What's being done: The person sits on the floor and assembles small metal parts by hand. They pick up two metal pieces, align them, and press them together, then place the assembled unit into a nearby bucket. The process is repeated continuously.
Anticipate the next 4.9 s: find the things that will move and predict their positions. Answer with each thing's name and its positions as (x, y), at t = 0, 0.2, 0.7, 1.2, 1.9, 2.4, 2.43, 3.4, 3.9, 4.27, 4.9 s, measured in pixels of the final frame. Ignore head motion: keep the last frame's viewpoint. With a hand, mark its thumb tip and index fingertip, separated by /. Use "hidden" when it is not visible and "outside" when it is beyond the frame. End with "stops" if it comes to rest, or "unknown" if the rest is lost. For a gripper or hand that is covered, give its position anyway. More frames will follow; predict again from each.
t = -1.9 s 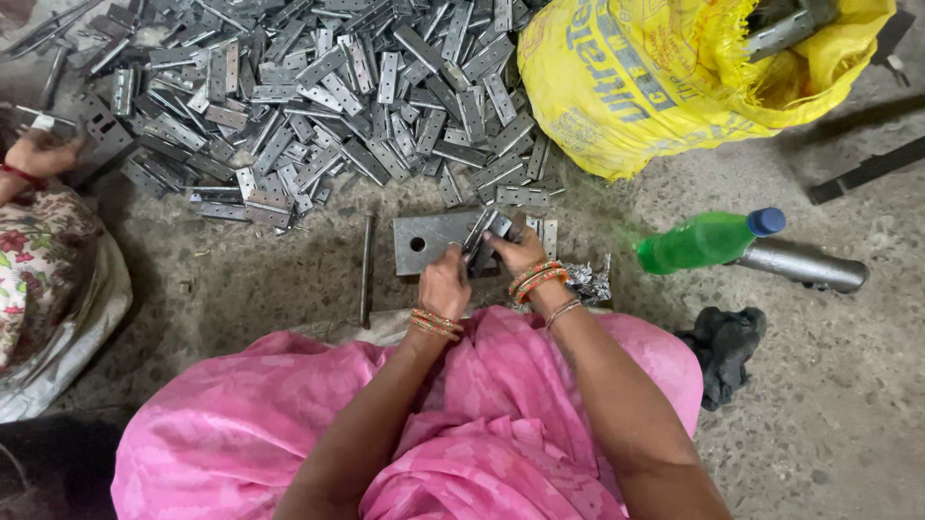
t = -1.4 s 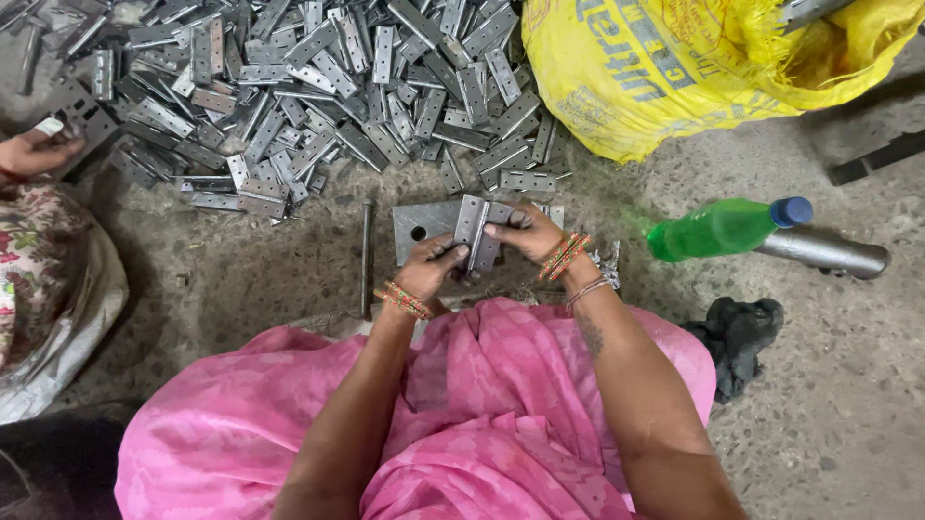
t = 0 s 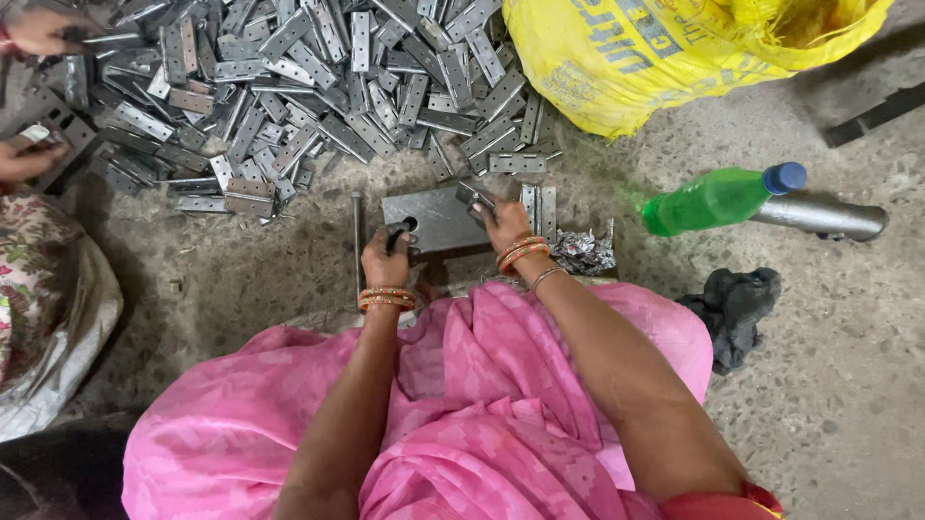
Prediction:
steel butt hinge: (478, 198) (481, 206) (546, 211) (565, 193) stops
steel butt hinge: hidden hidden hidden hidden (492, 139) (421, 168) (428, 187) (465, 190) (482, 183) (479, 193) (467, 217)
left hand: (408, 232)/(402, 227) (412, 233)/(403, 225) (423, 236)/(418, 229) (498, 197)/(493, 184) (501, 162)/(491, 151) (435, 198)/(422, 181) (434, 206)/(421, 190) (463, 213)/(453, 206) (483, 201)/(469, 195) (468, 204)/(446, 191) (451, 223)/(447, 220)
right hand: (472, 199)/(477, 192) (467, 205)/(485, 206) (539, 181)/(571, 175) (609, 111)/(606, 97) (603, 112)/(598, 101) (556, 137)/(552, 124) (556, 138)/(552, 125) (487, 183)/(510, 165) (491, 187)/(501, 157) (492, 189)/(492, 155) (469, 202)/(466, 182)

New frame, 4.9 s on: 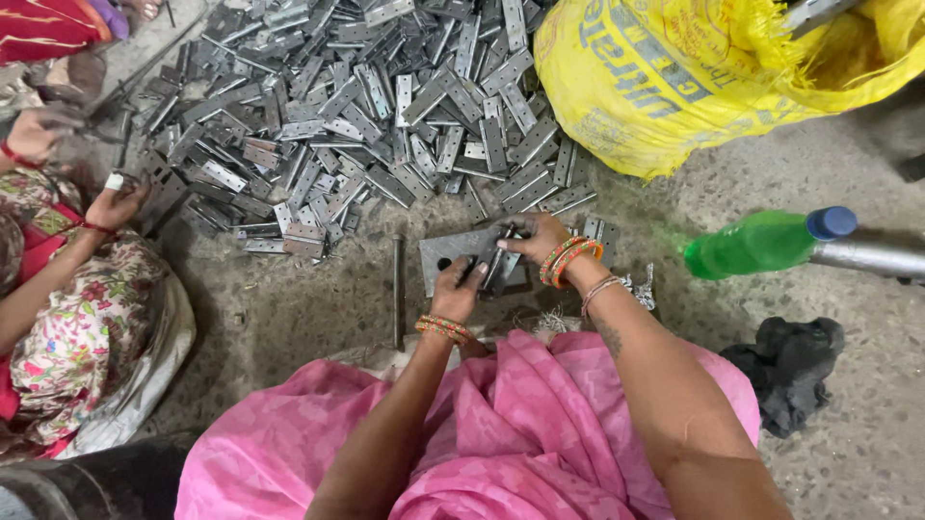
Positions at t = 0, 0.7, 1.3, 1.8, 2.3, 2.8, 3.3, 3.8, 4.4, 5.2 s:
long steel bolt: (397, 292) (397, 292) (397, 292) (397, 292) (397, 292) (397, 292) (397, 292) (399, 275) (383, 278) (467, 259)
left hand: (483, 266)/(481, 262) (494, 272)/(488, 266) (493, 276)/(496, 272) (474, 264)/(487, 269) (462, 265)/(457, 248) (461, 280)/(470, 256) (476, 255)/(472, 231) (403, 302)/(398, 293) (390, 288)/(388, 290) (460, 291)/(454, 288)
right hand: (500, 246)/(498, 227) (510, 253)/(508, 232) (509, 260)/(502, 240) (516, 264)/(506, 233) (514, 257)/(510, 240) (518, 270)/(510, 241) (493, 257)/(490, 247) (493, 248)/(500, 235) stops

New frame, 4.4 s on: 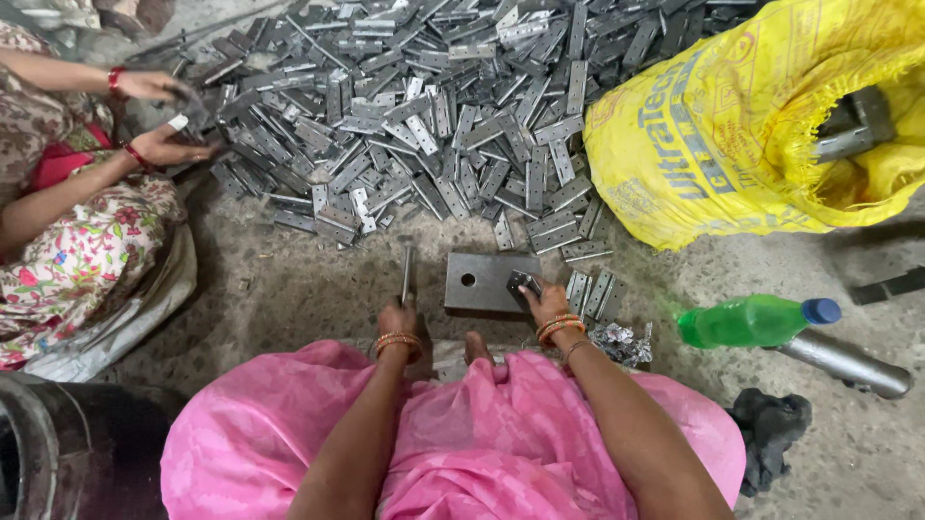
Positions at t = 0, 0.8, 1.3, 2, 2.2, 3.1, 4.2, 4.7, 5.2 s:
steel butt hinge: (525, 286) (526, 287) (526, 284) (607, 274) (603, 286) (613, 296) hidden hidden hidden
steel butt hinge: (578, 292) (578, 292) (578, 292) (578, 292) (578, 292) (578, 292) (578, 292) (601, 302) (583, 308)
stack of steel hinges: hidden hidden hidden hidden hidden hidden (705, 290) (698, 283) (682, 289)
long steel bolt: (406, 280) (502, 279) (471, 275) (393, 288) (394, 287) (397, 285) (425, 301) stops
left hand: (409, 291)/(403, 294) (485, 307)/(478, 304) (459, 298)/(452, 293) (403, 310)/(392, 306) (402, 313)/(392, 313) (405, 316)/(392, 317) (500, 295)/(492, 272) (587, 329)/(562, 294) (552, 306)/(546, 289)
right hand: (513, 280)/(521, 266) (512, 280)/(519, 267) (514, 283)/(521, 270) (606, 255)/(616, 272) (597, 271)/(619, 284) (611, 296)/(623, 290) (713, 278)/(727, 279) (699, 277)/(710, 277) (686, 282)/(693, 285)

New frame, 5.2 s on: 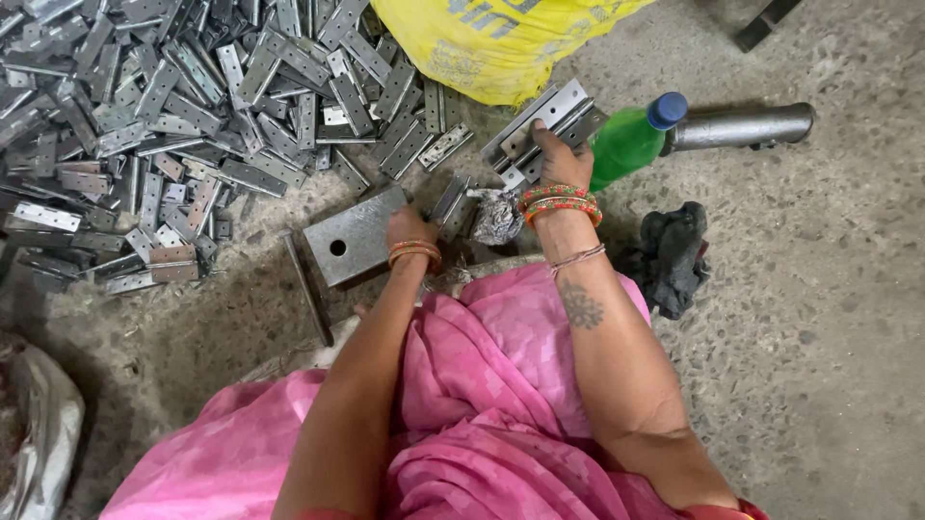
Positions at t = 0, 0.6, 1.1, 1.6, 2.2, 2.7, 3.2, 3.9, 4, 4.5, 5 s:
steel butt hinge: (454, 208) (505, 125) hidden hidden hidden hidden hidden (473, 199) stops
stack of steel hinges: (542, 133) (509, 136) (485, 149) (486, 132) hidden hidden hidden (498, 181) (486, 189) (427, 192) (404, 218)
long steel bolt: (308, 289) (308, 289) (308, 289) (308, 289) (308, 289) (308, 289) (308, 289) (308, 289) (308, 289) (319, 272) (313, 273)
crumpled silver foil: (496, 217) (496, 217) (484, 201) (473, 185) (125, 465) outside hidden hidden hidden hidden hidden
left hand: (438, 215)/(424, 200) (492, 178)/(481, 154) (497, 213)/(485, 199) (484, 228)/(475, 200) (192, 443)/(120, 452) outside outside (259, 311)/(217, 294) (293, 294)/(262, 281) (336, 304)/(317, 293) (337, 303)/(315, 295)
right hand: (540, 124)/(553, 121) (547, 91)/(519, 100) (487, 131)/(507, 125) (487, 119)/(491, 114) (439, 92)/(433, 93) unknown

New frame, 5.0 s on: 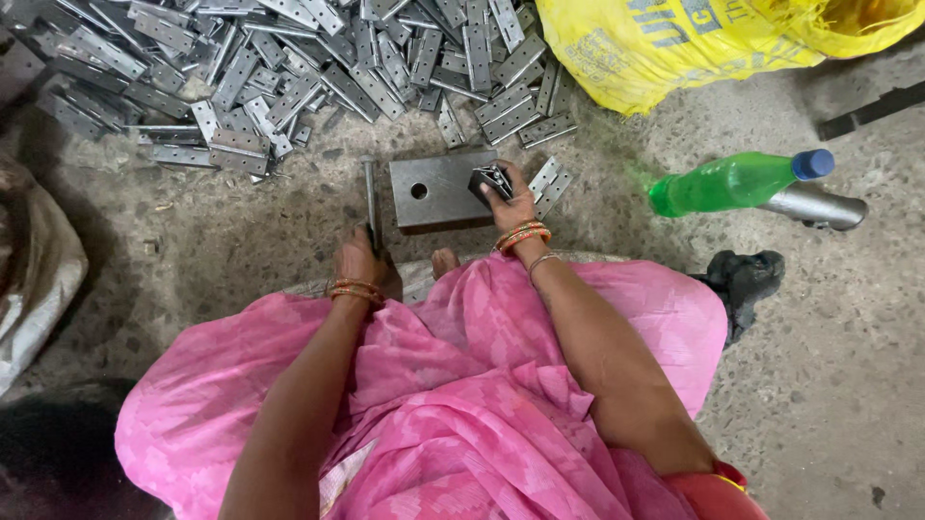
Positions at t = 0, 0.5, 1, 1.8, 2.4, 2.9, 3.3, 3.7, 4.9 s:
long steel bolt: (371, 208) (359, 193) (476, 198) (471, 190) (469, 188) (472, 189) (487, 197) (504, 186) (459, 189)
left hand: (385, 245)/(365, 231) (363, 216)/(356, 215) (453, 231)/(446, 216) (449, 224)/(442, 217) (445, 224)/(439, 218) (447, 224)/(443, 212) (460, 231)/(456, 213) (465, 230)/(463, 222) (442, 215)/(433, 212)

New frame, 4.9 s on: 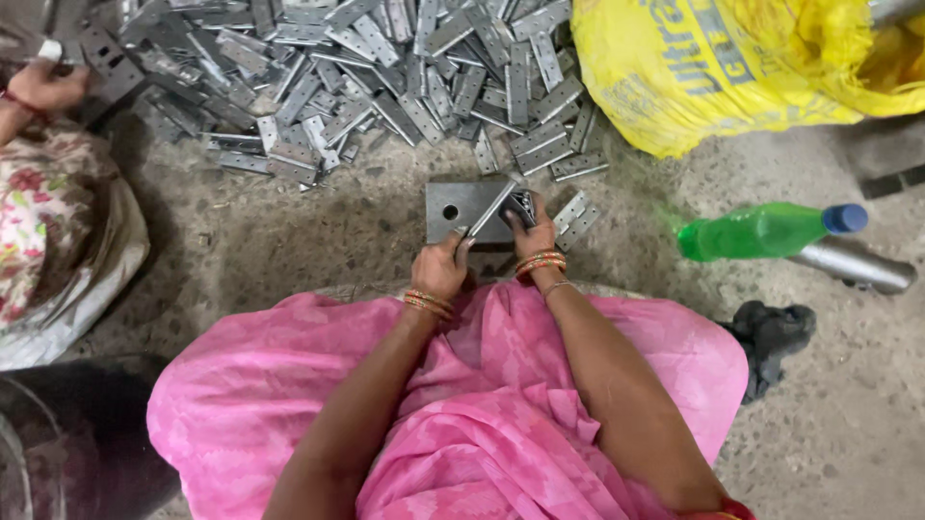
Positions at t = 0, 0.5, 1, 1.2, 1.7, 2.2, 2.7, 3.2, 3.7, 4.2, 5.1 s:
stack of steel hinges: (519, 208) (533, 204) (535, 220) (542, 212) (518, 216) (346, 318) outside outside hidden hidden hidden
long steel bolt: (487, 215) (358, 222) (366, 216) (347, 245) (347, 245) (347, 245) (347, 245) (347, 245) (362, 233) (361, 222) (361, 222)
left hand: (468, 239)/(461, 236) (382, 245)/(369, 235) (407, 245)/(401, 229) (426, 231)/(415, 223) (446, 246)/(439, 230) (396, 325)/(395, 301) (33, 407)/(37, 393) (266, 239)/(273, 234) (404, 233)/(410, 235) (420, 232)/(425, 230) (421, 236)/(428, 234)
right hand: (504, 205)/(523, 182) (521, 192)/(530, 183) (540, 193)/(545, 204) (547, 188)/(542, 191) (530, 187)/(527, 187) (386, 303)/(376, 269) (475, 259)/(457, 235) (577, 192)/(568, 173) (650, 203)/(652, 191) (564, 201)/(592, 197) (595, 222)/(604, 221)

